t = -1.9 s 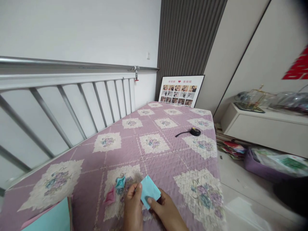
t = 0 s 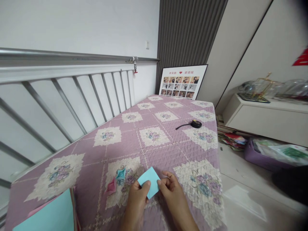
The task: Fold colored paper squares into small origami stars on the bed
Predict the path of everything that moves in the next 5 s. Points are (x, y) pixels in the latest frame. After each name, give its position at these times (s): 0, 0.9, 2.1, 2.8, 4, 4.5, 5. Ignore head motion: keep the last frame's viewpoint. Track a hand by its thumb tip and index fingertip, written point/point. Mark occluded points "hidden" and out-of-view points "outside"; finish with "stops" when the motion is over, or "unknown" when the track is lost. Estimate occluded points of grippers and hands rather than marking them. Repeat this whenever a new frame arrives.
light blue folded origami paper: (150, 182) (162, 184) (155, 185) (155, 185) (156, 186) (154, 186) (153, 184)
left hand: (152, 180)/(151, 182) (159, 195)/(160, 195) (155, 184)/(155, 181) (155, 183)/(156, 182) (148, 177)/(154, 184) (153, 180)/(152, 182) (150, 177)/(150, 178)
right hand: (157, 179)/(160, 176) (164, 177)/(161, 182) (162, 183)/(159, 175) (162, 183)/(159, 178) (164, 195)/(159, 194) (161, 193)/(157, 193) (162, 194)/(154, 187)

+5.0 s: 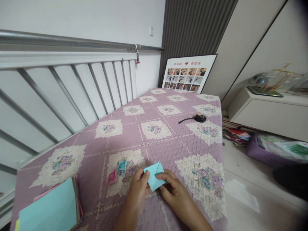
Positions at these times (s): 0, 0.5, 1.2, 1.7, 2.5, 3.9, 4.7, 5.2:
light blue folded origami paper: (155, 176) (160, 178) (157, 182) stops
left hand: (151, 169)/(151, 170) (156, 174)/(157, 177) (149, 180)/(153, 176) (149, 180)/(154, 179) (147, 178)/(153, 182) (152, 182)/(152, 180) (150, 183)/(151, 180) (150, 179)/(151, 180)
right hand: (163, 186)/(155, 179) (162, 178)/(161, 181) (165, 183)/(162, 185) (164, 183)/(163, 185) (169, 184)/(166, 187) (169, 188)/(166, 193) (161, 190)/(155, 187) (161, 189)/(156, 187)

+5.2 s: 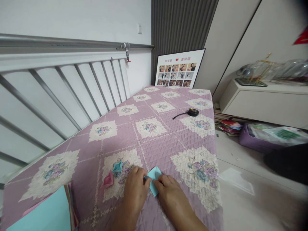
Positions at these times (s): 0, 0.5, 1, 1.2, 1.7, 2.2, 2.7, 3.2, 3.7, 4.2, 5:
left hand: (147, 177)/(147, 178) (144, 177)/(146, 178) (144, 175)/(148, 177) (150, 180)/(156, 182) (154, 189)/(155, 180) (154, 191)/(156, 182) (154, 191)/(154, 179) (155, 191)/(154, 180) (151, 184)/(154, 180) (150, 184)/(156, 181) (154, 189)/(155, 182)
right hand: (158, 187)/(153, 185) (159, 187)/(153, 186) (159, 187)/(153, 185) (159, 188)/(153, 184) (171, 194)/(162, 183) (163, 179)/(160, 169) (163, 177)/(160, 177) (162, 180)/(157, 171) (164, 181)/(160, 183) (163, 184)/(159, 186) (161, 179)/(162, 179)

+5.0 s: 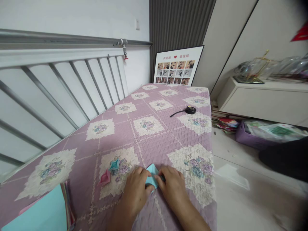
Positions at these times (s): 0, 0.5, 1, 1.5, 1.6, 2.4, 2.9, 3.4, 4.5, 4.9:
light blue folded origami paper: (152, 176) (153, 176) (153, 177) (152, 176) (152, 176) (153, 176) (153, 170) (152, 170) (149, 170) (150, 168)
left hand: (151, 185)/(152, 179) (149, 186)/(151, 177) (149, 187)/(152, 178) (145, 177)/(144, 170) (146, 179)/(144, 171) (147, 177)/(147, 168) (153, 173)/(151, 167) (155, 175)/(154, 171) (154, 175)/(153, 169) (155, 175)/(155, 168)
right hand: (158, 176)/(158, 176) (162, 175)/(164, 159) (160, 173)/(161, 160) (157, 178)/(157, 162) (157, 179)/(157, 163) (157, 179)/(156, 166) (156, 171)/(157, 174) (157, 169)/(159, 164) (154, 173)/(149, 170) (156, 173)/(154, 168)

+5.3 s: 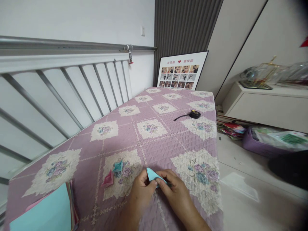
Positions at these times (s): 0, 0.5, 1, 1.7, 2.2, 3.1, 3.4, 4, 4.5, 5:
light blue folded origami paper: (154, 176) (154, 177) (152, 186) (152, 188) (154, 176) (152, 175) (151, 174) (149, 172) (156, 179) (163, 190)
left hand: (157, 181)/(156, 177) (155, 178)/(150, 165) (149, 171)/(147, 179) (149, 171)/(147, 180) (158, 180)/(157, 180) (155, 179)/(155, 180) (155, 178)/(155, 180) (152, 174)/(151, 176) (156, 183)/(156, 185) (157, 185)/(156, 189)
right hand: (158, 177)/(154, 177) (159, 176)/(159, 184) (153, 180)/(156, 188) (154, 180)/(156, 190) (158, 175)/(159, 184) (158, 175)/(160, 182) (159, 175)/(162, 183) (161, 174)/(163, 182) (159, 176)/(160, 180) (159, 174)/(161, 180)

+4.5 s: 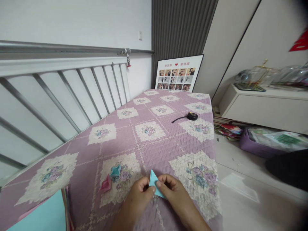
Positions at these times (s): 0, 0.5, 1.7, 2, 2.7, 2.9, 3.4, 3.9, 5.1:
light blue folded origami paper: (154, 183) (161, 195) (154, 180) (154, 180) (154, 177) (154, 177) (154, 188) (154, 192) (154, 196)
left hand: (154, 187)/(154, 189) (155, 189)/(154, 193) (153, 183)/(151, 188) (153, 183)/(151, 187) (154, 179)/(154, 180) (153, 178)/(151, 185) (150, 181)/(152, 185) (150, 183)/(153, 188) (151, 186)/(154, 192)
right hand: (157, 180)/(158, 184) (157, 178)/(159, 184) (157, 180)/(162, 188) (156, 179)/(160, 188) (156, 177)/(159, 186) (156, 177)/(158, 186) (157, 183)/(156, 187) (156, 188)/(155, 189) (156, 188)/(156, 191)

